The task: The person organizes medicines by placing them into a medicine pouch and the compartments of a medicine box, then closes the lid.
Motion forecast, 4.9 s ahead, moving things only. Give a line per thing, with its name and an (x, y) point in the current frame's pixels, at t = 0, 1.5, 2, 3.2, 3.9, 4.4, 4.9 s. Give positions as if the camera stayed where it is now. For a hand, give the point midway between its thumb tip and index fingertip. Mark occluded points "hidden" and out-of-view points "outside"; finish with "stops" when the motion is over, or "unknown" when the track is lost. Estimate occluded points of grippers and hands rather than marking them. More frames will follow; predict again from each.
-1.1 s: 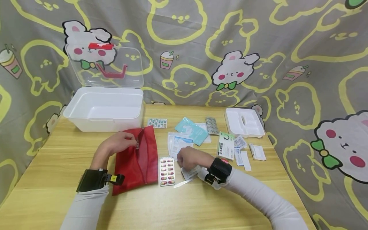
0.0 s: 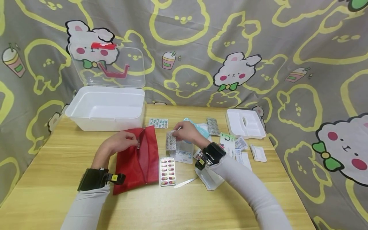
silver blister pack: (171, 141) (143, 139) (141, 140) hidden hidden hidden hidden
right hand: (172, 135) (141, 141) (138, 143) (137, 144) (138, 145) (152, 126) (166, 119)

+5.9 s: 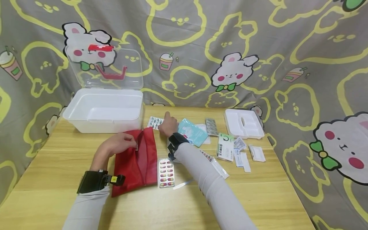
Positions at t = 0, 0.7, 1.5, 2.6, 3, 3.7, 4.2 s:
blister pack of green capsules: (156, 123) (157, 120) (155, 134) (142, 154) (139, 156) stops
right hand: (162, 122) (161, 117) (159, 128) (143, 153) (139, 152) (140, 152) (149, 139)

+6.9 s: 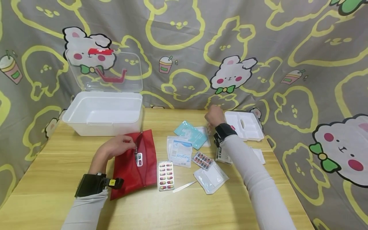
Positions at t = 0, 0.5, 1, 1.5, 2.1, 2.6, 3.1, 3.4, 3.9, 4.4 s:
silver blister pack of orange pills: (209, 127) (192, 128) (171, 137) (148, 150) (139, 154) (139, 155) stops
right hand: (210, 117) (195, 119) (174, 129) (156, 148) (138, 164) (140, 164) (144, 158) (156, 156) (163, 166) (164, 166)

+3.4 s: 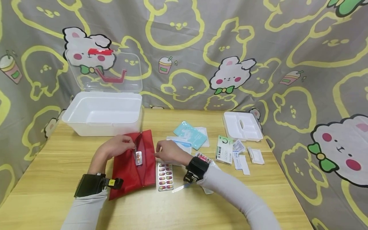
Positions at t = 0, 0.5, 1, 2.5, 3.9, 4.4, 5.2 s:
blister pack of red and yellow capsules: (164, 176) (164, 176) (164, 175) (158, 149) (140, 158) stops
right hand: (156, 156) (163, 167) (163, 167) (166, 140) (141, 156) (140, 157) (162, 147)

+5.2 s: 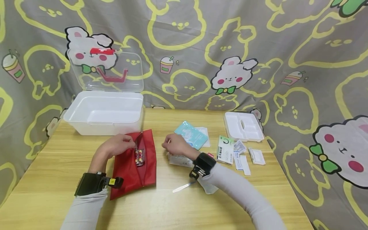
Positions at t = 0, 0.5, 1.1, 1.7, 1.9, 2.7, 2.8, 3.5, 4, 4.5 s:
blister pack of red and dark green capsules: (203, 160) (203, 160) (202, 161) (204, 160) (202, 159) (184, 155) (179, 154) (147, 153) (141, 156) (138, 157)
right hand: (163, 147) (192, 145) (198, 158) (199, 155) (199, 154) (185, 148) (182, 148) (154, 151) (144, 158) (141, 157)

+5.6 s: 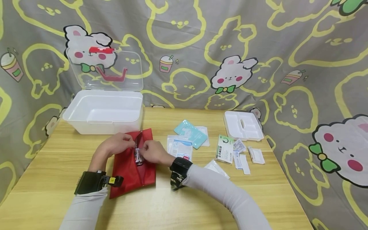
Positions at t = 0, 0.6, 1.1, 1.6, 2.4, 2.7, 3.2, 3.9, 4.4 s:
white and blue dressing packet: (182, 150) (182, 150) (182, 150) (182, 150) (180, 152) (179, 153) (179, 152) (170, 142) (148, 143)
right hand: (142, 153) (161, 141) (176, 139) (186, 138) (180, 145) (181, 146) (185, 145) (177, 136) (154, 139)

